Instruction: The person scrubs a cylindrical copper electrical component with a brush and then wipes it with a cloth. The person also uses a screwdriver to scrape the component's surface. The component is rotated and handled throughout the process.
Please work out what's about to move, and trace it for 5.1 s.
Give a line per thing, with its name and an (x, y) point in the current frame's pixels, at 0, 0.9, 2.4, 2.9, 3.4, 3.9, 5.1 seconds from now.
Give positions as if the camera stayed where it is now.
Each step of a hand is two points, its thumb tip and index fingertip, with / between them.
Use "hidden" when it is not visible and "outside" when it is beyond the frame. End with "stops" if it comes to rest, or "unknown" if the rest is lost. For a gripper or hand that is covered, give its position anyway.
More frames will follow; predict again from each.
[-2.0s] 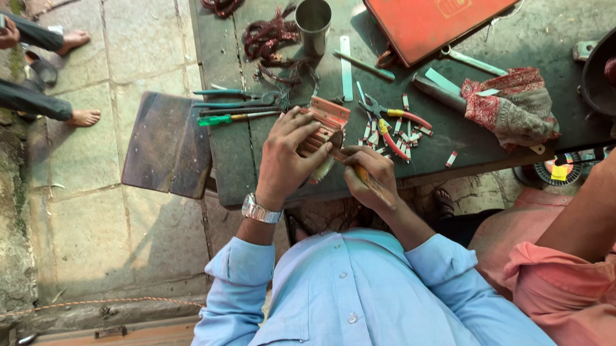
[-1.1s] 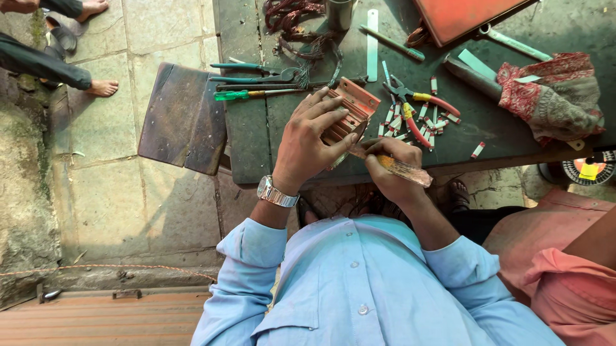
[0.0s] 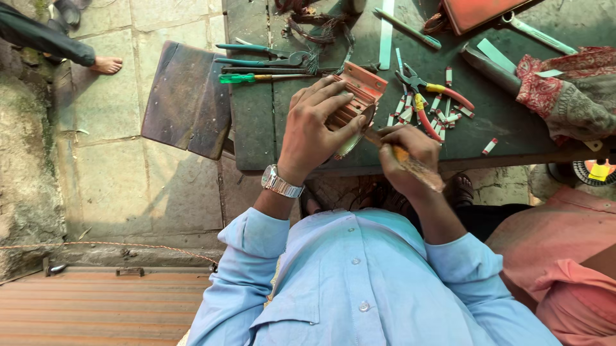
worn orange hacksaw-blade scraper: (404, 160) (392, 156) (397, 158) (400, 156) (397, 155) (403, 158) (410, 150)
left hand: (361, 118)/(349, 94) (363, 107)/(351, 87) (374, 110)/(362, 91) (373, 109)/(362, 91) (370, 110)/(358, 89) (369, 109)/(358, 89) (365, 108)/(355, 92)

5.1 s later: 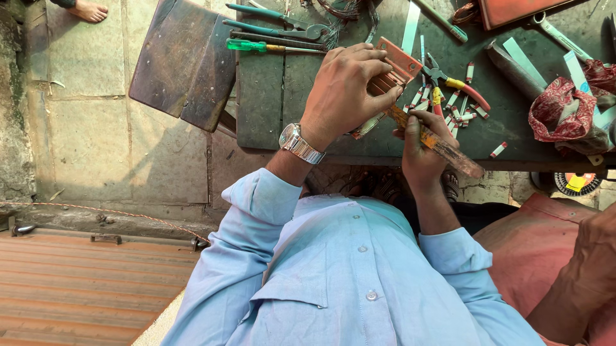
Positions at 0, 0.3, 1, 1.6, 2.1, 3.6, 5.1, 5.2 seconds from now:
copper-red finned cylindrical motor housing: (383, 83) (383, 82) (383, 85) (377, 88) (362, 96) (369, 103) stops
worn orange hacksaw-blade scraper: (433, 141) (423, 143) (424, 144) (415, 149) (401, 149) (417, 152) (417, 138) (417, 139)
left hand: (397, 91)/(388, 73) (398, 93)/(388, 72) (398, 96)/(390, 74) (381, 114)/(378, 85) (360, 130)/(360, 105) (365, 134)/(367, 110) (366, 131)/(361, 115) (365, 132)/(360, 115)
right hand: (411, 119)/(409, 115) (401, 115)/(405, 107) (401, 118)/(402, 113) (385, 130)/(393, 129) (375, 133)/(383, 131) (383, 128)/(390, 131) stops

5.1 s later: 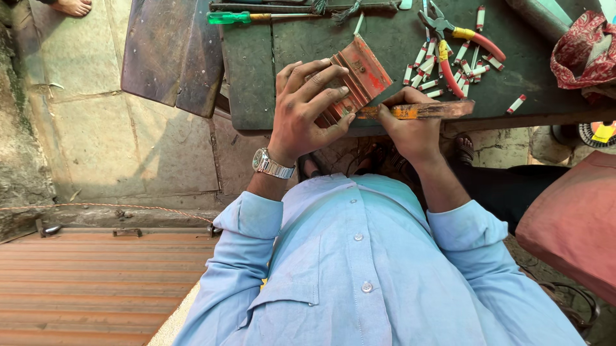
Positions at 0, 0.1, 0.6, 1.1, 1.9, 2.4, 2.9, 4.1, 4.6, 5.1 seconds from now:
copper-red finned cylindrical motor housing: (349, 85) (350, 84) (348, 83) (347, 82) (397, 55) (409, 49) stops
worn orange hacksaw-blade scraper: (412, 111) (411, 113) (410, 104) (426, 105) (422, 127) (416, 146) (414, 144) (415, 151) (410, 152) (404, 151)
left hand: (353, 112)/(345, 94) (352, 112)/(345, 94) (348, 114)/(345, 95) (350, 116)/(342, 95) (402, 80)/(394, 53) (420, 71)/(406, 50) (414, 68)/(399, 53) (416, 69)/(404, 50) (417, 67)/(409, 47) (412, 70)/(406, 50)
right hand: (379, 108)/(387, 107) (378, 108)/(382, 107) (374, 106)/(381, 106) (389, 103)/(391, 105) (411, 113)/(416, 99) (401, 115)/(403, 100) (402, 106)/(403, 101) (395, 117)/(395, 103) (400, 112)/(401, 106) (396, 115)/(399, 111)

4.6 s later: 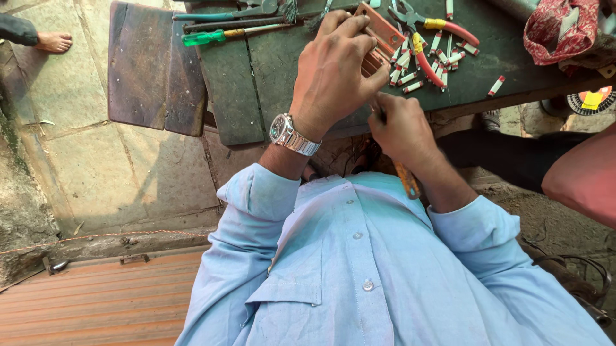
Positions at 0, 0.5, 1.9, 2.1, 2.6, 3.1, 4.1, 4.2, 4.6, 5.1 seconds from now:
copper-red finned cylindrical motor housing: (371, 45) (368, 47) (374, 55) (374, 55) (372, 54) (357, 60) (357, 73) (367, 58) (356, 57) (322, 59)
worn orange hacksaw-blade scraper: (394, 146) (389, 146) (397, 145) (389, 150) (389, 154) (413, 145) (370, 156) (390, 144) (476, 106) (392, 94)
left hand: (383, 63)/(372, 46) (379, 66)/(371, 48) (384, 74)/(374, 48) (383, 74)/(373, 46) (382, 79)/(374, 47) (360, 99)/(354, 47) (367, 88)/(359, 43) (366, 90)/(356, 45) (358, 88)/(344, 50) (329, 96)/(294, 41)
right hand: (377, 109)/(377, 103) (375, 112)/(377, 108) (377, 114)/(377, 112) (377, 117)/(378, 117) (378, 111)/(380, 111) (380, 114)/(374, 107) (348, 127)/(352, 137) (369, 116)/(370, 123) (483, 87)/(480, 85) (392, 85)/(414, 82)

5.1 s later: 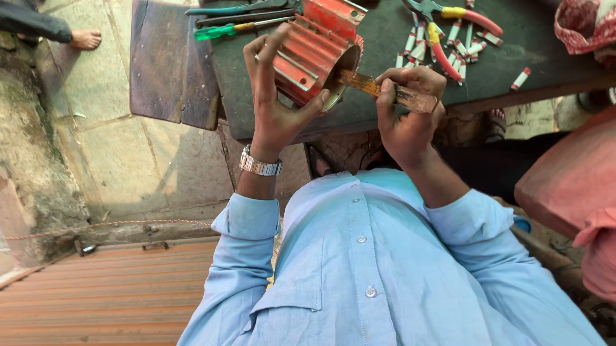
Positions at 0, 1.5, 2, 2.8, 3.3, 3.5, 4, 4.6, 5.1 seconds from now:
copper-red finned cylindrical motor housing: (316, 56) (314, 60) (312, 59) (312, 70) (323, 68) (322, 69) (323, 65) (327, 72) (329, 71)
worn orange hacksaw-blade scraper: (387, 90) (369, 122) (366, 122) (368, 123) (372, 128) (375, 126) (378, 127) (376, 132) (375, 136)
left hand: (325, 93)/(286, 38) (339, 73)/(321, 11) (334, 77)/(324, 14) (336, 77)/(317, 17) (338, 76)/(325, 5) (336, 75)/(324, 5) (343, 74)/(329, 8) (345, 73)/(334, 9) (344, 75)/(334, 11)
right hand: (387, 81)/(408, 77) (342, 111)/(348, 104) (342, 114)/(349, 108) (347, 113)/(349, 104) (348, 111)/(348, 104) (350, 117)/(348, 110) (352, 115)/(351, 107) (352, 116)/(352, 109) (351, 118)/(351, 112)

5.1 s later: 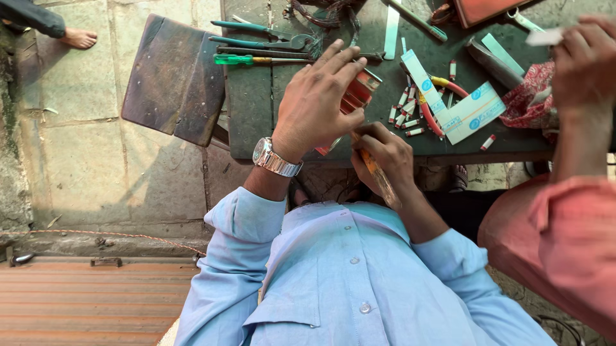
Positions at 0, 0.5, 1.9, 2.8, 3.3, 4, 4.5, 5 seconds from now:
copper-red finned cylindrical motor housing: (346, 105) (349, 106) (359, 103) (360, 107) (365, 106) (370, 111) (368, 113) (365, 110)
worn orange hacksaw-blade scraper: (373, 168) (375, 172) (362, 177) (375, 171) stops
left hand: (358, 111)/(360, 58) (359, 111)/(365, 61) (370, 113)/(390, 67) (376, 110)/(389, 64) (379, 113)/(392, 68) (387, 114)/(404, 62) (385, 117)/(401, 65) (379, 116)/(396, 64)
right hand: (354, 149)/(356, 144) (355, 151)/(354, 141) (351, 147)/(354, 139) (360, 150)/(362, 140) (362, 151)/(364, 144) (365, 148)/(371, 131) (361, 153)/(367, 137) (361, 153)/(365, 142)

